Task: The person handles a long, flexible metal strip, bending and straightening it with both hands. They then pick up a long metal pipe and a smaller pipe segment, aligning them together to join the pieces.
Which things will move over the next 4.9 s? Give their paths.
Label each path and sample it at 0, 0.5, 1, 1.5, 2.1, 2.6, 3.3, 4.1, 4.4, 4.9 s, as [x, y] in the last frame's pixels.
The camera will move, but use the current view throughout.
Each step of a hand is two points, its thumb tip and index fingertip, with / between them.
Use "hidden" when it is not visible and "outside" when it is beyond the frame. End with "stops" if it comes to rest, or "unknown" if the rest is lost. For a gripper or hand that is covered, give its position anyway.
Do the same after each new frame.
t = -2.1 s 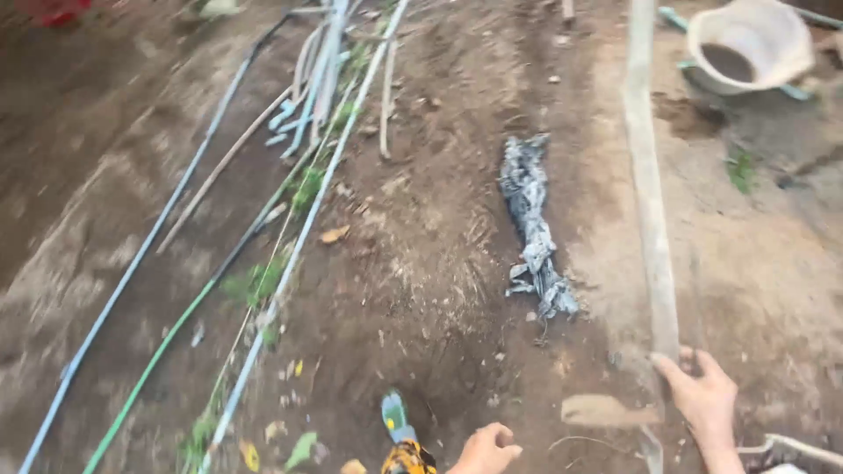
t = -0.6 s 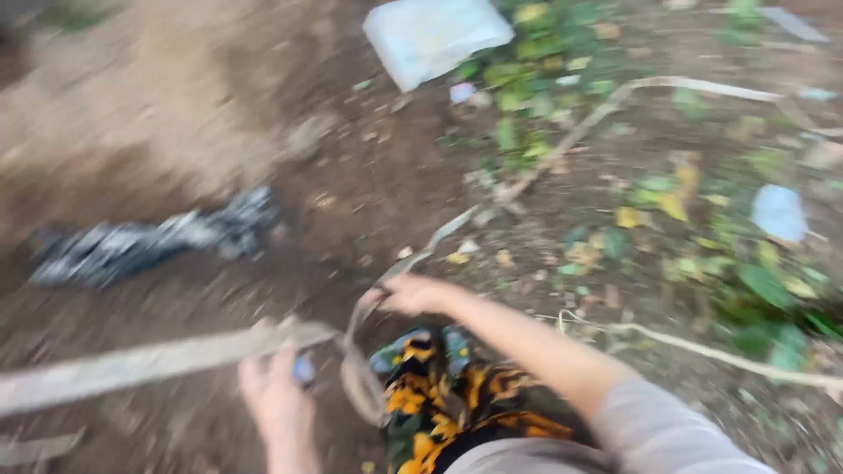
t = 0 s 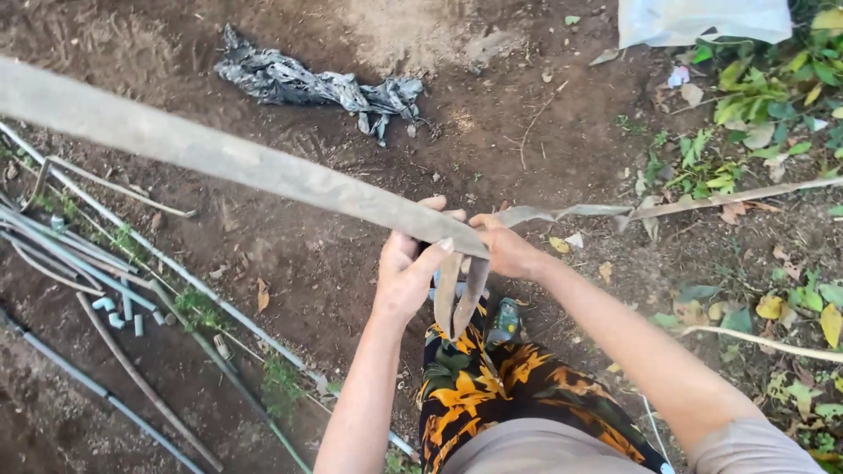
long flat beige flexible strip: [472, 270] [444, 199] [435, 181] [475, 172] [479, 183] [463, 184] [486, 292] [477, 303] [484, 270] [480, 296]
metal hacksaw blade: hidden [437, 157] [475, 135] [527, 107] [536, 184] [510, 205] [522, 271] [524, 270] [551, 242] [490, 272]
roll of black tape: [400, 280] [375, 299] [411, 332] [444, 308] [424, 316] [406, 324] [373, 281] [330, 326] [299, 321] [245, 353]
left hand: [454, 245]/[442, 198] [388, 268]/[386, 250] [375, 299]/[395, 298] [430, 281]/[425, 272] [405, 279]/[400, 267] [395, 294]/[388, 279] [351, 255]/[350, 245] [314, 300]/[303, 286] [275, 301]/[267, 286] [197, 329]/[208, 301]
right hand: [475, 258]/[464, 239] [453, 206]/[450, 197] [460, 168]/[447, 156] [493, 180]/[489, 160] [523, 227]/[518, 199] [492, 239]/[493, 237] [513, 299]/[524, 292] [521, 298]/[522, 288] [556, 274]/[551, 259] [506, 277]/[493, 268]

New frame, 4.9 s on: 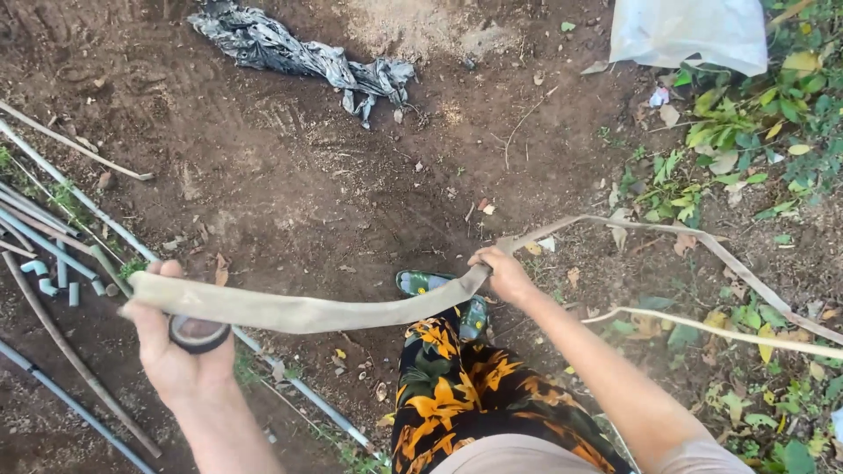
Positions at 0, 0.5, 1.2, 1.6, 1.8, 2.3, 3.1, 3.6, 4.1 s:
long flat beige flexible strip: [461, 288] [470, 280] [472, 303] [508, 356] [497, 336] [487, 333] [496, 342] [564, 342] [522, 344]
metal hacksaw blade: [468, 266] [399, 293] hidden hidden hidden hidden [680, 289] [718, 313] [640, 305]
roll of black tape: [199, 330] [416, 321] [378, 373] [375, 412] [373, 430] [325, 409] [443, 376] [505, 358] hidden
left hand: [142, 299]/[157, 268] [406, 283]/[402, 281] [371, 340]/[366, 332] [401, 417]/[395, 398] [381, 408]/[378, 394] [336, 391]/[327, 374] [464, 295]/[462, 290] [558, 334]/[550, 370] [458, 341]/[439, 325]
right hand: [484, 272]/[472, 262] [418, 299]/[419, 288] [531, 265]/[538, 270] [563, 217]/[580, 221] [631, 188]/[627, 197] [647, 219]/[637, 227] [669, 271]/[669, 272] [706, 289]/[694, 294] [592, 321]/[599, 326]

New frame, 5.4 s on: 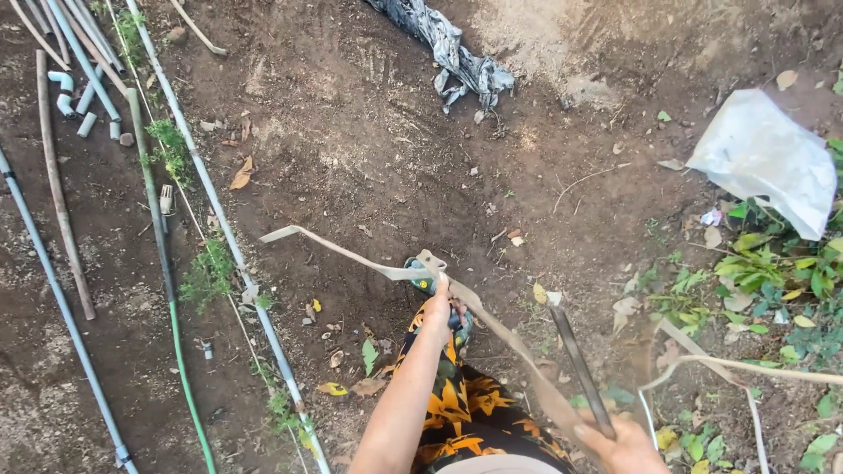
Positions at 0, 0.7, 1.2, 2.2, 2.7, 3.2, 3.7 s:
long flat beige flexible strip: [507, 337] [452, 265] [451, 211] [289, 223] [248, 200] [225, 225] [196, 264]
metal hacksaw blade: [582, 373] [496, 290] [419, 217] [352, 256] [359, 241] [348, 269] hidden
roll of black tape: hidden hidden hidden [281, 295] [225, 272] [134, 283] [134, 320]
left hand: [444, 275]/[457, 295] [486, 303]/[481, 284] [467, 310]/[471, 302] [260, 250]/[258, 238] [204, 244]/[207, 241] [115, 244]/[107, 246] [96, 286]/[100, 311]
right hand: [576, 429]/[576, 416] [486, 279]/[485, 264] [433, 252]/[438, 220] [347, 269]/[352, 240] [370, 271]/[376, 237] [339, 286]/[339, 282] [419, 297]/[434, 284]

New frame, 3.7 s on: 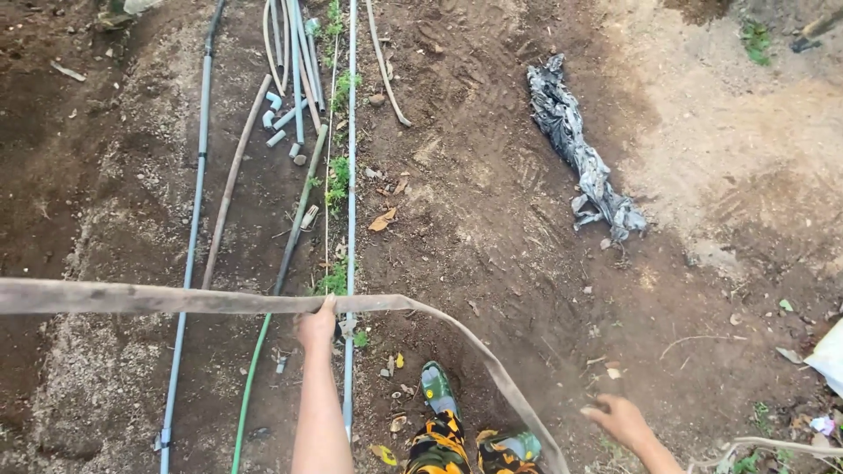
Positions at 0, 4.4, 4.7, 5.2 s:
long flat beige flexible strip: [402, 303] [353, 310] [356, 306] [371, 297]
metal hacksaw blade: hidden [706, 251] [721, 185] hidden
left hand: [330, 293]/[309, 312] [312, 338]/[310, 340] [317, 332]/[314, 332] [326, 326]/[325, 329]
right hand: [577, 409]/[587, 400] [711, 188]/[717, 196] [711, 150]/[715, 154] [711, 189]/[714, 194]

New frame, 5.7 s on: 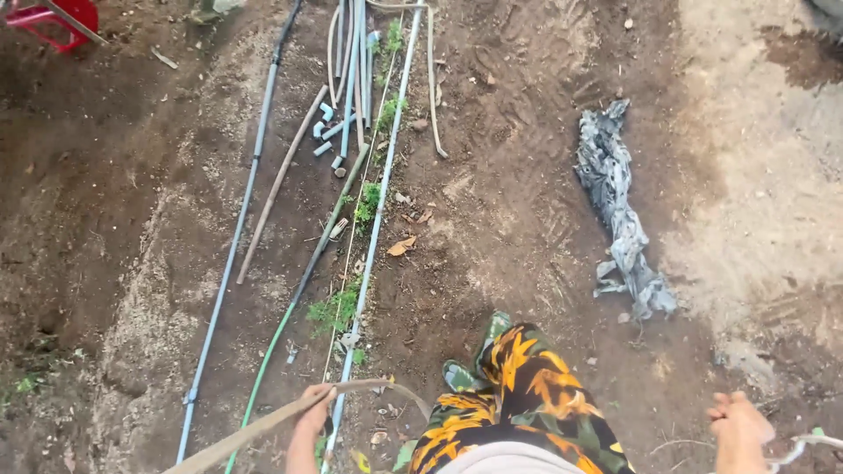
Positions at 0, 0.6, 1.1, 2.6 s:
long flat beige flexible strip: [356, 384] [340, 379] [389, 336] [374, 230]
metal hacksaw blade: hidden hidden [650, 62] [336, 43]
left hand: [334, 391]/[334, 387] [392, 379]/[393, 377] [437, 336]/[431, 342] [432, 231]/[435, 244]
right hand: [729, 397]/[733, 396] [762, 275]/[759, 277] [627, 64]/[629, 62] [347, 58]/[337, 60]

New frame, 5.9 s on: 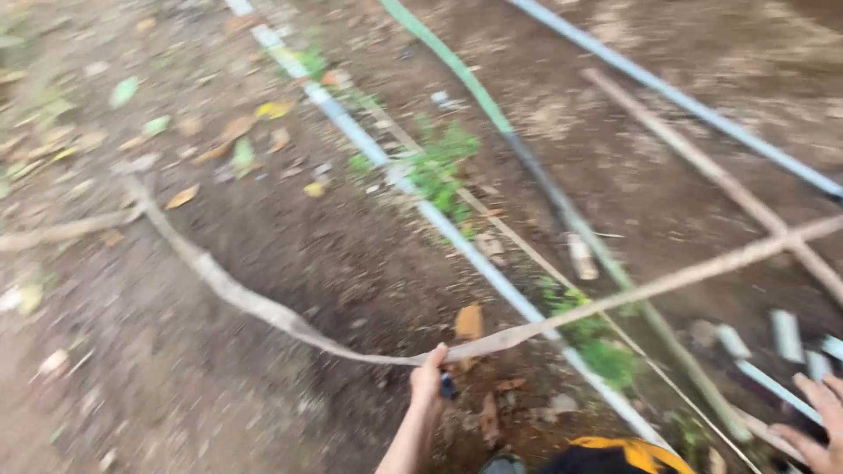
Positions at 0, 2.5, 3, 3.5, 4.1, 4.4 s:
long flat beige flexible strip: [395, 361] hidden outside outside outside outside
roll of black tape: [447, 386] hidden hidden hidden hidden outside

